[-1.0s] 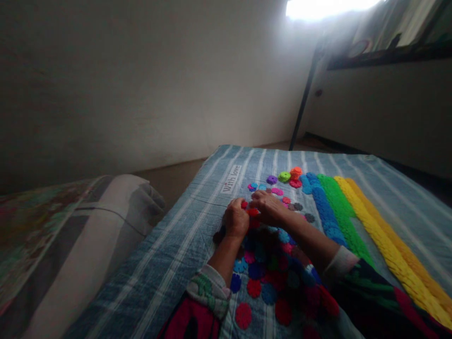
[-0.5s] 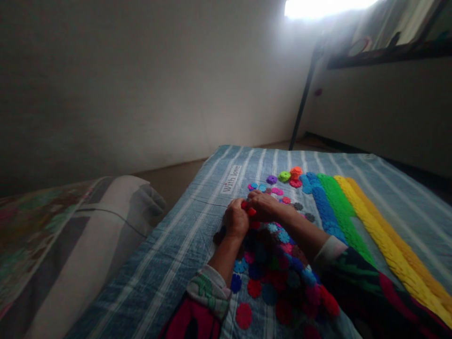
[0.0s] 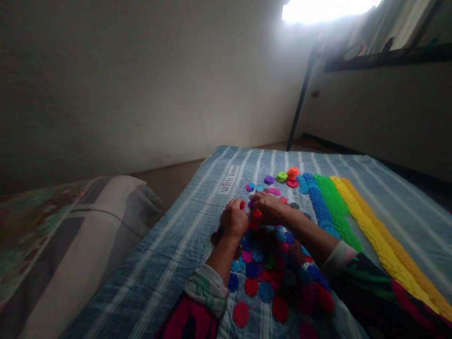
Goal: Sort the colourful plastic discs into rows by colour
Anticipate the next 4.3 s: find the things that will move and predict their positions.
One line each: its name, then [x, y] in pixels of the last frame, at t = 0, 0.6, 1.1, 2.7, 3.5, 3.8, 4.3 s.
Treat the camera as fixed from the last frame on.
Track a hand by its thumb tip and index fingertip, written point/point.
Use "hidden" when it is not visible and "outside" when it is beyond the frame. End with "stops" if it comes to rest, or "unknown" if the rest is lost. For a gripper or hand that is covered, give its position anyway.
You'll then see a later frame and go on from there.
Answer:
orange plastic disc: [256, 215] [258, 210] [294, 177] hidden [295, 170] stops
right hand: [256, 217]/[256, 216] [259, 213]/[256, 212] [295, 184]/[293, 183] unknown

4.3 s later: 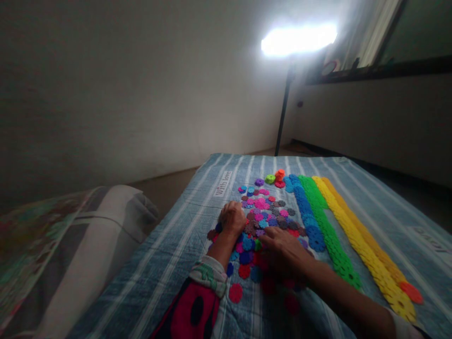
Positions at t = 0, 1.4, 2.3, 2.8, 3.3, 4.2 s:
green plastic disc: [258, 244] hidden hidden hidden hidden [254, 229]
left hand: [239, 210]/[241, 209] [263, 221]/[263, 212] [251, 211]/[251, 212] [259, 216]/[260, 213] [279, 223]/[277, 219] [246, 229]/[246, 228]
right hand: [263, 253]/[262, 250] [270, 302]/[263, 296] [265, 300]/[260, 291] [265, 300]/[259, 291] [264, 299]/[261, 292] [266, 300]/[263, 293]

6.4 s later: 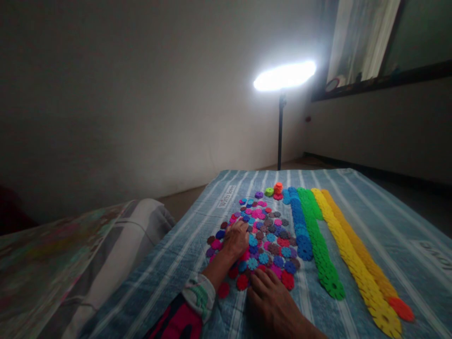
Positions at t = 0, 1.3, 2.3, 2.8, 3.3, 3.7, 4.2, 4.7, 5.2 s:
left hand: [247, 233]/[250, 231] [239, 232]/[244, 234] [249, 240]/[251, 238] [248, 238]/[250, 236] [249, 235]/[251, 234] [250, 232]/[252, 233] [250, 229]/[252, 230] [242, 225]/[244, 228] [245, 228]/[244, 230]

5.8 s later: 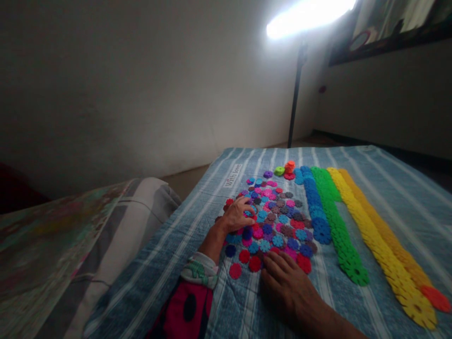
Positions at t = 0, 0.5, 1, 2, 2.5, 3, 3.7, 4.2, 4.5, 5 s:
left hand: [252, 223]/[254, 218] [252, 225]/[253, 210] [250, 223]/[254, 217] [254, 216]/[251, 217] [247, 208]/[252, 204] [239, 207]/[243, 204] [245, 205]/[246, 201] [268, 215]/[267, 213] [276, 221]/[274, 217] [260, 212]/[259, 213]

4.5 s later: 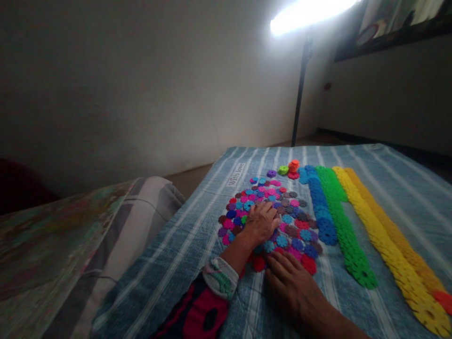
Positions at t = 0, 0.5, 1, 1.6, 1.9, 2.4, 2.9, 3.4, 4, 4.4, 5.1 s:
left hand: [279, 220]/[278, 216] [263, 211]/[263, 212] [272, 210]/[270, 206] [267, 206]/[267, 205] stops

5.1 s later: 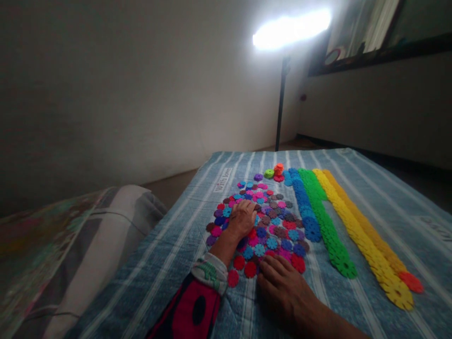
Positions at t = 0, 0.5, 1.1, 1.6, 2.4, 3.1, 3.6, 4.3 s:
left hand: [255, 212]/[256, 210] [254, 212]/[256, 210] [252, 211]/[252, 212] [244, 204]/[244, 205] [234, 203]/[238, 203] stops
right hand: [262, 291]/[255, 281] [265, 291]/[256, 281] [268, 290]/[257, 283] [268, 292]/[258, 284] [255, 282]/[245, 273] [244, 266]/[246, 246] [251, 247]/[254, 231] [258, 242]/[259, 226]

